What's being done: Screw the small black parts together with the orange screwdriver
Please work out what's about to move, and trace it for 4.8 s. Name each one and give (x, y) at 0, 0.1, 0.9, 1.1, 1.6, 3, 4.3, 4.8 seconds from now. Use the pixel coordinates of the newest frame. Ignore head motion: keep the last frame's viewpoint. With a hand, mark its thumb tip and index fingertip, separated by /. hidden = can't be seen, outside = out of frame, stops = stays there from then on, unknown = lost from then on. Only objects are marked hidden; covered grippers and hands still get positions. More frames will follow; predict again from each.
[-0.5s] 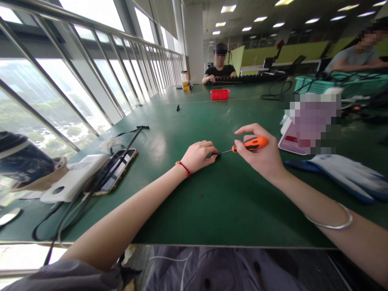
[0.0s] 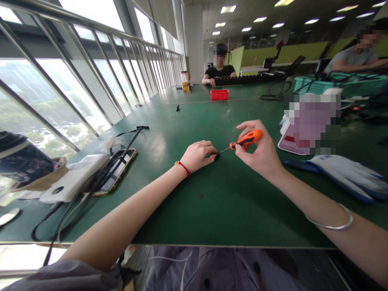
orange and black screwdriver: (244, 141) (247, 143) (234, 149) (235, 151) (240, 145) (242, 144) (254, 133) (249, 139)
small black plastic part: (216, 154) (216, 154) (216, 152) (218, 152) (215, 153) (157, 143) (206, 150) (215, 153)
left hand: (214, 155)/(216, 155) (215, 155)/(215, 155) (218, 152)/(219, 151) (220, 153)/(220, 153) (216, 155)/(216, 154) (155, 139)/(151, 139) (207, 152)/(207, 152) (215, 156)/(217, 154)
right hand: (235, 146)/(238, 131) (233, 147)/(237, 130) (226, 154)/(224, 149) (226, 155)/(224, 152) (230, 149)/(230, 148) (236, 149)/(234, 148) (245, 134)/(248, 127) (239, 138)/(246, 143)

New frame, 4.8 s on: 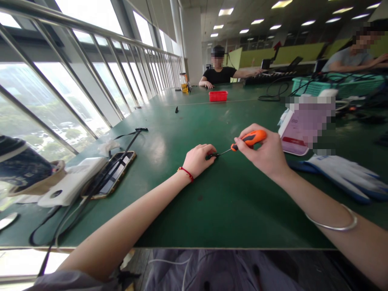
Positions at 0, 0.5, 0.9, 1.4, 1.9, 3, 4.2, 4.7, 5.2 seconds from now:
orange and black screwdriver: (246, 141) (243, 142) (241, 146) (242, 146) (242, 147) (241, 151) (244, 147) (242, 144) (242, 143)
right hand: (236, 141)/(243, 145) (234, 142)/(237, 145) (232, 145)/(236, 148) (233, 145)/(238, 149) (232, 145)/(238, 149) (228, 150)/(232, 151) (232, 145)/(236, 148) (233, 146)/(238, 142) (232, 144)/(238, 142)

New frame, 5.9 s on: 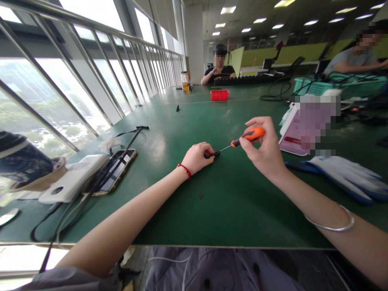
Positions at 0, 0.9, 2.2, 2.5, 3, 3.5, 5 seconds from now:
right hand: (239, 140)/(248, 127) (238, 139)/(247, 126) (238, 141)/(246, 126) (238, 142)/(240, 136) (238, 142)/(240, 134) (239, 141)/(240, 132) (237, 142)/(239, 139)

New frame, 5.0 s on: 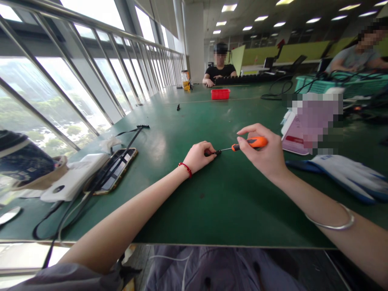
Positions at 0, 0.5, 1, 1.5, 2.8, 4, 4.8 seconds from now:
orange and black screwdriver: (247, 145) (246, 140) (246, 140) (242, 153) (244, 154) (243, 153) (241, 147)
right hand: (238, 140)/(240, 138) (239, 140)/(241, 132) (239, 141)/(242, 127) (235, 151)/(235, 157) (236, 151)/(237, 157) (234, 154)/(238, 153) (233, 149)/(237, 146)

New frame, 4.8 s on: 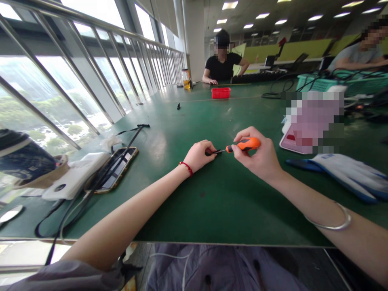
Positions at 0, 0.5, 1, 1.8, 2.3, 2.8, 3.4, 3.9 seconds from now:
orange and black screwdriver: (241, 146) (243, 152) stops
right hand: (233, 148)/(238, 145) (232, 149)/(237, 153) (233, 151)/(237, 155) (232, 152)/(237, 157) (230, 155)/(234, 159) (230, 155)/(234, 159) (235, 151)/(238, 156) (232, 152)/(236, 157)

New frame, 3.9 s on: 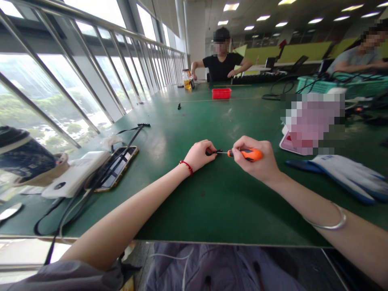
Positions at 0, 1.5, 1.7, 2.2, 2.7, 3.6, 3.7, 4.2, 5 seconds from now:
orange and black screwdriver: (242, 154) (243, 142) (244, 145) (246, 152) (244, 153) (242, 149) (240, 147) (240, 144) (239, 144)
right hand: (233, 152)/(237, 157) (243, 139)/(243, 139) (242, 137)/(244, 144) (240, 148)/(240, 155) (239, 148)/(239, 155) (235, 145)/(237, 146) (235, 144)/(238, 141) (237, 142)/(240, 142) (236, 145)/(237, 142)

